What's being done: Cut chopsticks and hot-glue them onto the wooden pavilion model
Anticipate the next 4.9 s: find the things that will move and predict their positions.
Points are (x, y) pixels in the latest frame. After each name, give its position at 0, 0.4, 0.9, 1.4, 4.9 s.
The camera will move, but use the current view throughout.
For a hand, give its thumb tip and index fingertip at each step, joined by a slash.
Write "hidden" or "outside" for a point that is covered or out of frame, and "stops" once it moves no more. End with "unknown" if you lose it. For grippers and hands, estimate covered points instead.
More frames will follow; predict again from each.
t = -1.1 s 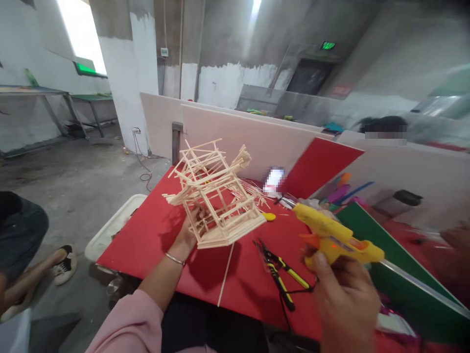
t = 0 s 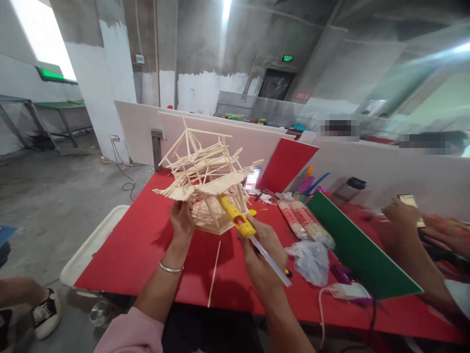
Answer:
yellow hot glue gun: (236, 217) (236, 216) (251, 211) (246, 206) (191, 228)
right hand: (246, 234)/(246, 218) (243, 231)/(243, 214) (248, 221)/(248, 226) (248, 219)/(247, 212) (212, 240)/(205, 224)

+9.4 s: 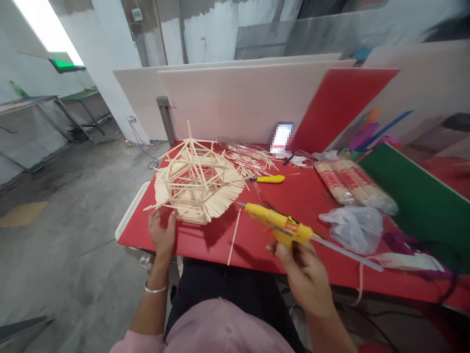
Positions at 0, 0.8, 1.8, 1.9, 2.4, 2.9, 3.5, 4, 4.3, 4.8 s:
yellow hot glue gun: (279, 226) (235, 217) (248, 208) (254, 202) (247, 195) (244, 201) (246, 203) (249, 225) (280, 185) (258, 151)
left hand: (174, 213)/(169, 211) (208, 226)/(210, 223) (204, 229)/(206, 223) (204, 228)/(206, 223) (204, 229)/(206, 224) (200, 228)/(205, 224) (197, 227)/(202, 226) (202, 224)/(202, 217) (203, 221)/(205, 219) (202, 222)/(202, 220)
right hand: (277, 243)/(273, 238) (242, 230)/(237, 222) (252, 222)/(247, 219) (257, 215)/(255, 211) (251, 211)/(250, 205) (248, 216)/(247, 210) (248, 219)/(249, 215) (252, 239)/(252, 232) (276, 202)/(273, 202) (259, 165)/(259, 168)

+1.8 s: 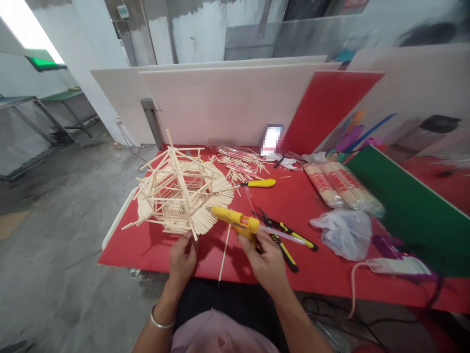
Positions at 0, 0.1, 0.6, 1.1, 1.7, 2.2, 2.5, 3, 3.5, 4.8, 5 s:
wooden chopstick pavilion model: (184, 192) (182, 192) (185, 193) (185, 192) (186, 193) (187, 192) (187, 193) (187, 194) (175, 200) (179, 202) (180, 203)
yellow hot glue gun: (237, 221) (243, 213) (236, 207) (232, 214) (234, 216) (238, 240) (268, 198) (245, 161) (224, 164) (223, 172) (218, 167)
left hand: (193, 241)/(195, 234) (193, 241)/(195, 235) (192, 242)/(195, 236) (189, 242)/(193, 237) (185, 241)/(190, 239) (191, 237)/(190, 228) (192, 233)/(194, 230) (191, 234)/(191, 232) (159, 230)/(162, 223) unknown
right hand: (241, 236)/(237, 232) (247, 229)/(244, 223) (240, 225)/(239, 218) (236, 231)/(236, 224) (236, 234)/(238, 228) (241, 257)/(241, 248) (264, 217)/(263, 215) (246, 177)/(246, 179) (226, 168)/(229, 171) (221, 168)/(217, 173) (215, 164)/(215, 168)

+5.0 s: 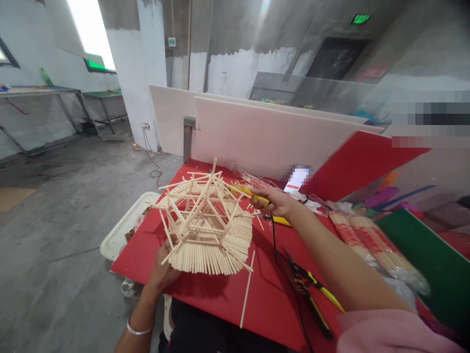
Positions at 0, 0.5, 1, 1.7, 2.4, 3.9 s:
wooden chopstick pavilion model: (206, 223) (207, 223) (203, 220) (203, 219) (208, 218) (222, 214)
yellow hot glue gun: (251, 195) (247, 191) (291, 214) (253, 205) (254, 200) (266, 184)
left hand: (183, 252)/(190, 244) (184, 256)/(189, 247) (187, 257)/(186, 251) (188, 256)/(187, 247) (190, 259)/(194, 249) (226, 261)/(223, 248)
right hand: (249, 192)/(248, 195) (247, 188)/(248, 190) (294, 228)/(292, 230) (264, 219)/(262, 203) (263, 215)/(262, 199) (270, 196)/(269, 182)

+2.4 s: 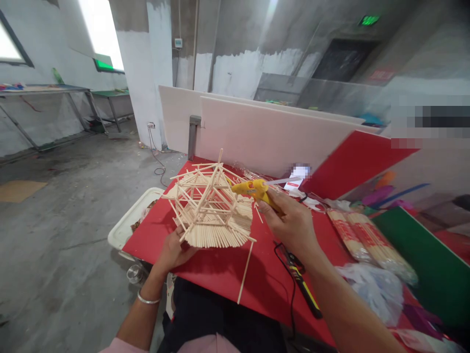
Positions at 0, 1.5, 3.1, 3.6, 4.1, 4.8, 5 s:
wooden chopstick pavilion model: (211, 206) (224, 204) (219, 198) (219, 192) stops
yellow hot glue gun: (253, 189) (266, 176) hidden (332, 252) (318, 244) stops
left hand: (194, 243)/(198, 235) (226, 248)/(224, 237) (207, 236)/(204, 229) (215, 230)/(210, 217) (218, 238)/(217, 238) (208, 234)/(203, 245) (193, 245)/(186, 261)
right hand: (261, 202)/(261, 189) (268, 186)/(269, 175) unknown

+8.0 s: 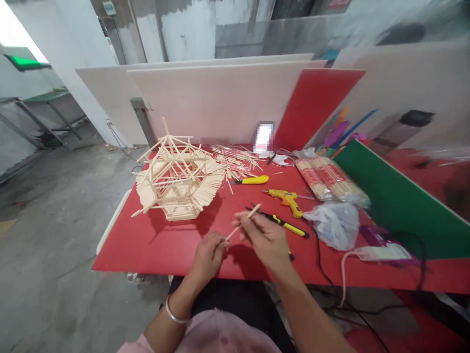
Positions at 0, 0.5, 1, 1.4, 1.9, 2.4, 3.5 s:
wooden chopstick pavilion model: (178, 180) (178, 180) (178, 180) (178, 180) (178, 180) (178, 180) (188, 177)
single wooden chopstick: (239, 227) (244, 220) (237, 218) (219, 231) (212, 241) (216, 247) (231, 239)
left hand: (225, 241)/(228, 250) (215, 239)/(213, 245) (211, 235)/(215, 236) (219, 230)/(222, 228) (213, 234)/(215, 240) (219, 244)/(219, 247) (205, 211)/(209, 214)
right hand: (244, 218)/(236, 220) (241, 221)/(236, 221) (235, 223)/(232, 225) (218, 248)/(213, 249) (216, 271)/(210, 252) (215, 279)/(209, 270) (243, 266)/(234, 253)

